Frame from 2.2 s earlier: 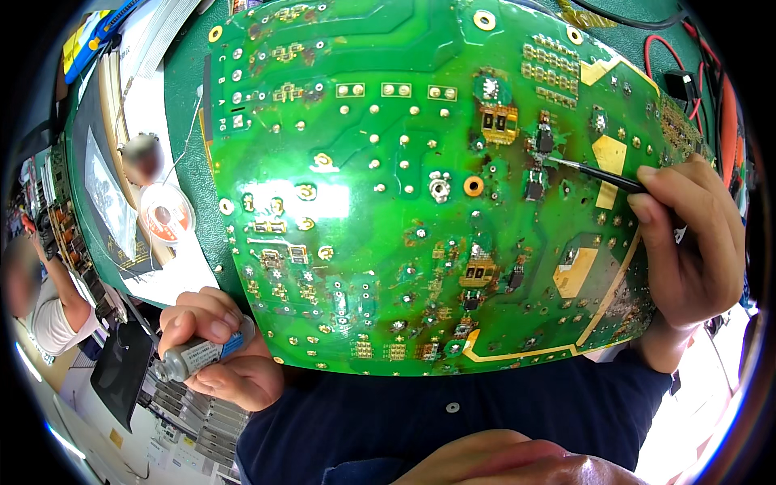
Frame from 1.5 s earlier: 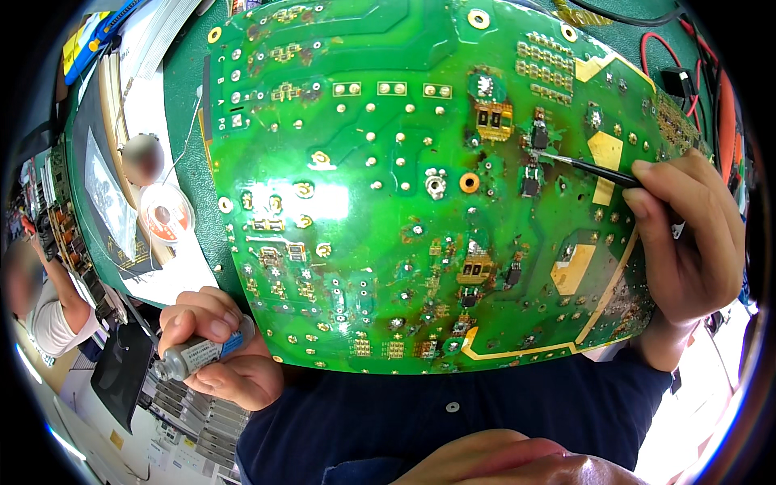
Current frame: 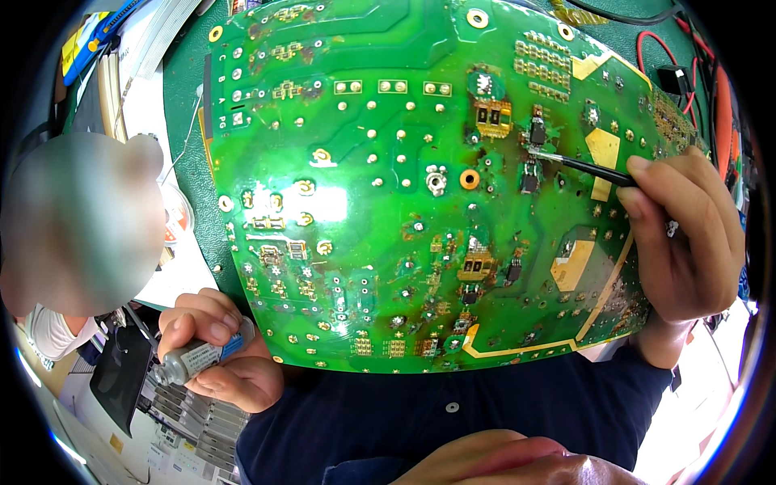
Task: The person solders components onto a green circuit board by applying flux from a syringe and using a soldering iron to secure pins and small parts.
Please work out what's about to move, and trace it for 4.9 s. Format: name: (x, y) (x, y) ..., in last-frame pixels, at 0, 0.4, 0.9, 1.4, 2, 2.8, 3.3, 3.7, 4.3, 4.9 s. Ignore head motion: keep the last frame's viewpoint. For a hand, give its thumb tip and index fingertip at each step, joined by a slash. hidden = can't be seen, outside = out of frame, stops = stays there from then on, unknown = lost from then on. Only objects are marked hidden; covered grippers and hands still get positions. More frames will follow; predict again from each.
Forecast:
black tweezers: (620, 178) (631, 150) (623, 150) (621, 147) (617, 149) (606, 163) (612, 166) (611, 173) (667, 122) hidden
gray tube with blue label: (204, 353) (202, 354) (201, 356) (201, 357) (201, 358) (204, 359) (206, 360) (207, 358) (203, 346) (203, 331)
right hand: (631, 185)/(651, 162) (647, 163)/(657, 138) (638, 167)/(649, 141) (638, 161)/(645, 134) (634, 162)/(640, 135) (625, 173)/(640, 145) (630, 173)/(645, 150) (627, 181)/(643, 154) (680, 153)/(674, 121) unknown

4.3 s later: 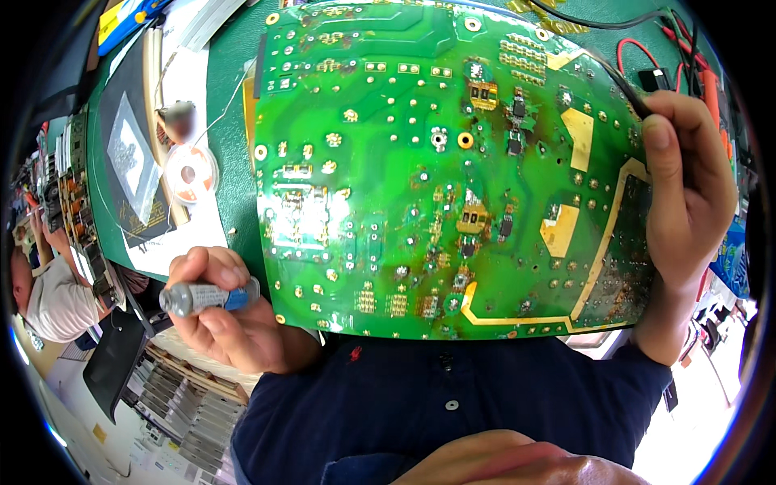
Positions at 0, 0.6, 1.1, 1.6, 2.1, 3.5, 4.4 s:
black tweezers: (638, 104) hidden (686, 154) (631, 147) (626, 142) (629, 133) (623, 137)
gray tube with blue label: (209, 297) (211, 283) (212, 292) (212, 313) stops
left hand: (204, 322)/(188, 247) (211, 296)/(196, 229) (210, 310)/(191, 239) (208, 350)/(181, 266) (203, 358)/(179, 275) (205, 352)/(179, 267) (205, 355)/(176, 267)

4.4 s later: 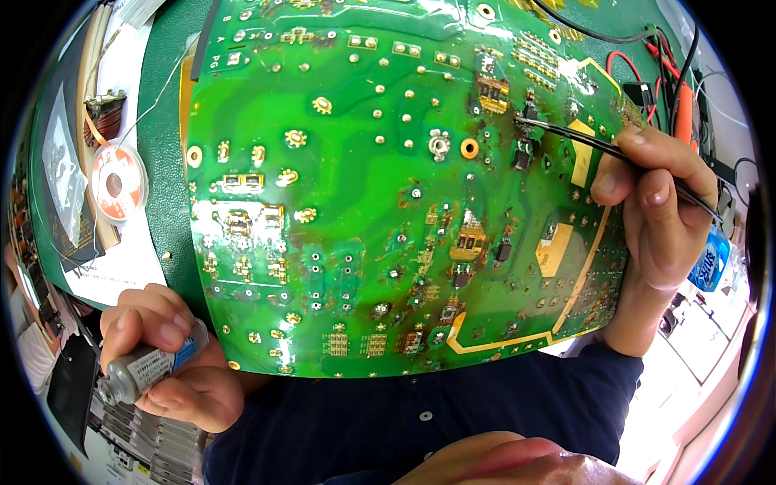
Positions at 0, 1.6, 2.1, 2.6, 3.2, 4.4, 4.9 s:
black tweezers: (620, 153) (617, 160) (624, 166) (622, 171) (616, 167) (626, 150) (628, 152)
right hand: (659, 186)/(618, 125) (651, 198)/(617, 138) (657, 205)/(624, 150) (654, 203)/(623, 149) (658, 194)/(621, 144) (676, 175)/(630, 121) (677, 172)/(631, 118)

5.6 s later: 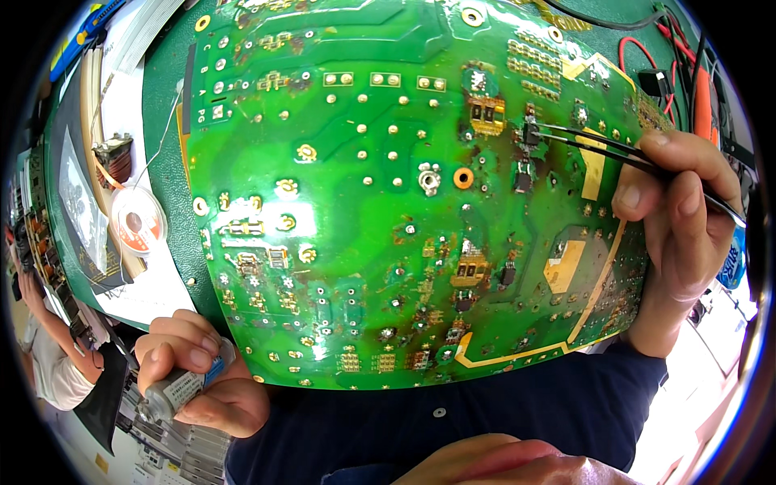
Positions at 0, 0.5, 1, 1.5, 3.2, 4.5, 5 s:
black tweezers: (643, 159) (638, 157) (638, 170) stops
right hand: (690, 183)/(642, 120) (691, 180)/(641, 122) (688, 183)/(644, 135) (687, 194)/(644, 142) (687, 189)/(644, 139) (688, 194)/(651, 149) (687, 199)/(650, 149)

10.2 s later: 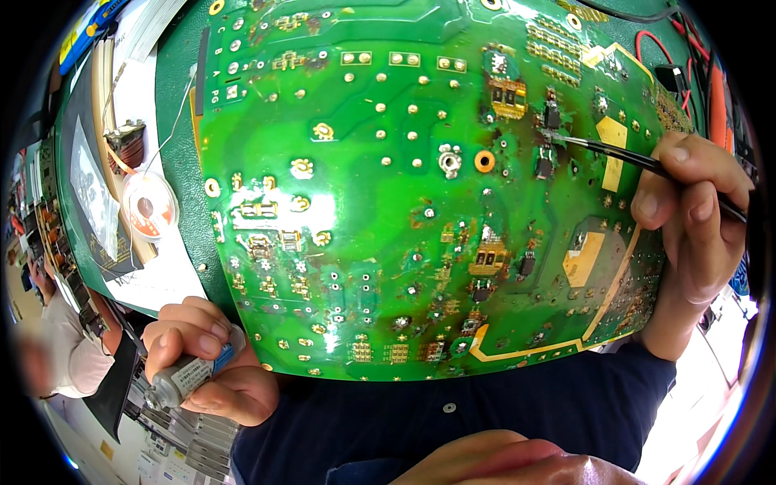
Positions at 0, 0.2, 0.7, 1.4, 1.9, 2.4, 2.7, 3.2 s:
black tweezers: (655, 166) (656, 167) (666, 145) (660, 155) stops
right hand: (701, 197)/(662, 137) (700, 198)/(661, 137) (711, 171)/(666, 109) (704, 191)/(663, 133) (707, 195)/(666, 134) (713, 204)/(679, 140) (705, 191)/(669, 138) (701, 188)/(665, 135)

